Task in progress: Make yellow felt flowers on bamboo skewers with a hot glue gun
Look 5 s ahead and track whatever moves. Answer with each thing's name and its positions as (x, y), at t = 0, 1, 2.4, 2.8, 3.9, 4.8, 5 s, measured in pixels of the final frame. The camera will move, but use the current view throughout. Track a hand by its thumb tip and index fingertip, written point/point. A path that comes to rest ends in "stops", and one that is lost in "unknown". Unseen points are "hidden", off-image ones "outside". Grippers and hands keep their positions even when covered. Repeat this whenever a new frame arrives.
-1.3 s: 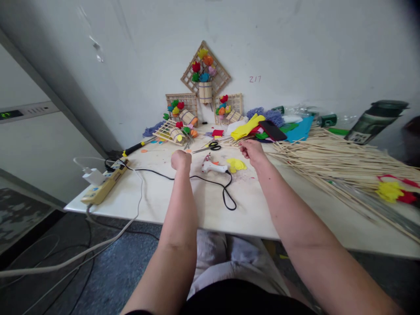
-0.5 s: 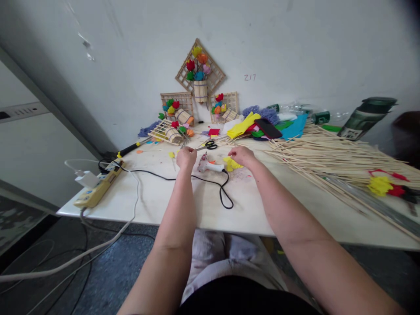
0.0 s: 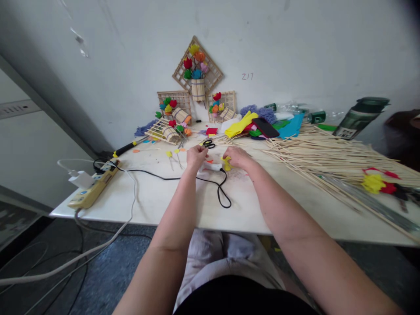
left hand: (207, 149)/(207, 152) (214, 145)/(219, 154) (220, 147)/(219, 150) (223, 148)/(220, 153) (221, 146)/(218, 150) stops
right hand: (231, 161)/(224, 159) (220, 148)/(217, 149) (247, 150)/(246, 151) (245, 150)/(246, 151) (242, 140)/(240, 143) (246, 143)/(245, 145) (236, 140)/(235, 143)

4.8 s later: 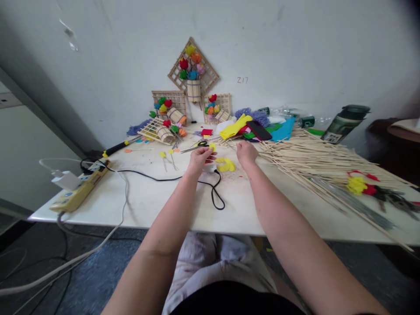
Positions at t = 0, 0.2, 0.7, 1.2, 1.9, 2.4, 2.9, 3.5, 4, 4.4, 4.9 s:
yellow felt flower on a bamboo skewer: (213, 147) (211, 146) (208, 145) (224, 155) (226, 159) (225, 156) (211, 145) (207, 143) (204, 143) (202, 143) (200, 142)
left hand: (215, 148)/(213, 152) (213, 148)/(211, 150) (210, 145)/(208, 148) (225, 157)/(223, 160) (226, 161)/(225, 162) (225, 158)/(224, 160) (212, 147)/(210, 149) (208, 145)/(206, 147) (206, 145)/(204, 147) (203, 144)/(202, 146) (201, 144)/(201, 144)
right hand: (240, 146)/(239, 147) (231, 142)/(230, 145) (208, 156)/(213, 159) (221, 141)/(219, 142) (220, 144)/(223, 144) (219, 141)/(222, 142) (215, 150)/(215, 151) (205, 155)/(208, 155) (211, 152)/(214, 153) (211, 158)/(214, 158) (211, 163)/(212, 163)

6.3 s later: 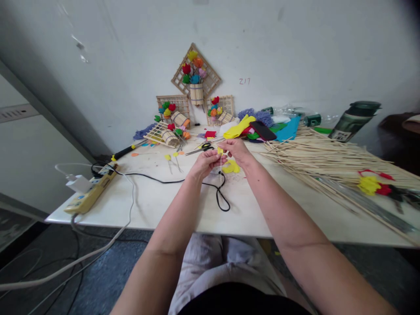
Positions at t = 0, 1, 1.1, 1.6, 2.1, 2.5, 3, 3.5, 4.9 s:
white hot glue gun: (213, 169) (213, 169) (213, 169) (213, 169) (213, 169) (213, 169) (204, 166) (212, 155) (212, 141)
yellow felt flower on a bamboo skewer: (220, 151) (220, 149) (220, 149) (220, 151) (221, 151) (215, 145) (184, 138) (175, 139) (200, 144)
left hand: (222, 155)/(222, 154) (223, 154)/(222, 154) (223, 154)/(222, 155) (223, 154)/(221, 155) (223, 155)/(221, 155) (217, 151)/(215, 151) (189, 142)/(187, 140) (181, 142)/(178, 140) (202, 148)/(201, 149)
right hand: (217, 144)/(221, 149) (219, 143)/(224, 148) (219, 142)/(224, 148) (217, 144)/(222, 149) (217, 143)/(223, 149) (221, 144)/(221, 149) (206, 173)/(208, 164) (220, 159)/(220, 156) (217, 142)/(221, 151)

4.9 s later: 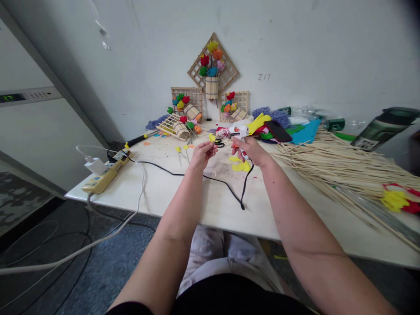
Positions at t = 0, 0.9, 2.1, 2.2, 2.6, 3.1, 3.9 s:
white hot glue gun: (233, 134) (231, 134) (230, 133) (230, 133) (232, 131) (233, 133) (219, 161)
yellow felt flower on a bamboo skewer: (212, 138) (213, 138) (210, 136) (210, 136) (211, 137) (205, 134) (204, 132)
left hand: (214, 143)/(213, 143) (215, 143)/(214, 143) (213, 142)/(212, 142) (212, 141)/(211, 141) (213, 142)/(212, 141) (207, 138)/(206, 138) (208, 137)/(205, 138)
right hand: (231, 138)/(234, 147) (227, 141)/(233, 149) (227, 142)/(234, 149) (227, 142)/(235, 149) (228, 139)/(234, 148) (228, 142)/(230, 143) (219, 159)/(224, 159)

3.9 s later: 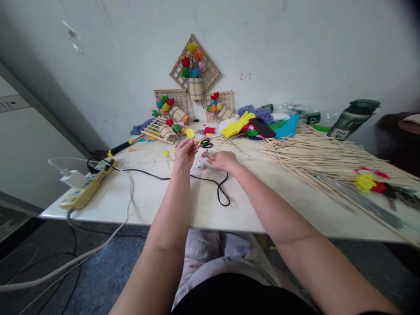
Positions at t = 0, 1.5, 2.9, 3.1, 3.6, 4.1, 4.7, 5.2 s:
yellow felt flower on a bamboo skewer: (190, 134) (203, 137) (225, 151) (226, 151) (227, 152) (227, 151) (209, 137) (205, 137)
left hand: (194, 139)/(191, 140) (207, 143)/(204, 144) (225, 157)/(223, 157) (225, 158)/(224, 158) (225, 159)/(225, 159) (226, 158)/(225, 159) (212, 144)/(210, 144) (209, 143)/(207, 144)
right hand: (208, 160)/(213, 159) (236, 144)/(235, 146) (220, 141)/(217, 142) (219, 143)/(217, 142) (219, 145)/(220, 143) (218, 144)/(219, 143) (212, 155)/(213, 157) (211, 158)/(215, 158)

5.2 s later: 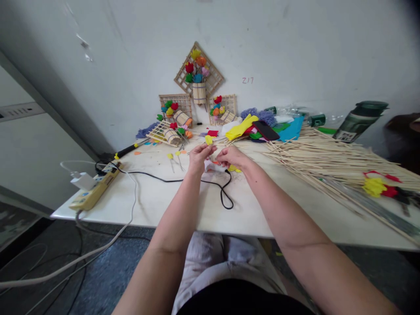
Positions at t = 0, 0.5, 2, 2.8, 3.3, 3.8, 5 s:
white hot glue gun: (215, 166) (215, 166) (215, 166) (215, 166) (215, 166) (215, 166) (231, 130)
yellow felt flower on a bamboo skewer: (209, 140) (201, 140) (199, 139) (207, 141) (205, 140) (200, 139) (196, 140)
left hand: (213, 146)/(210, 147) (206, 145)/(205, 145) (204, 144)/(203, 144) (208, 147)/(207, 146) (208, 146)/(206, 147) (204, 144)/(203, 145) (200, 144)/(199, 144)
right hand: (215, 161)/(218, 161) (216, 157)/(219, 157) (212, 160)/(215, 163) (216, 151)/(218, 156) (212, 158)/(216, 161) (216, 155)/(217, 159) (224, 140)/(226, 139)

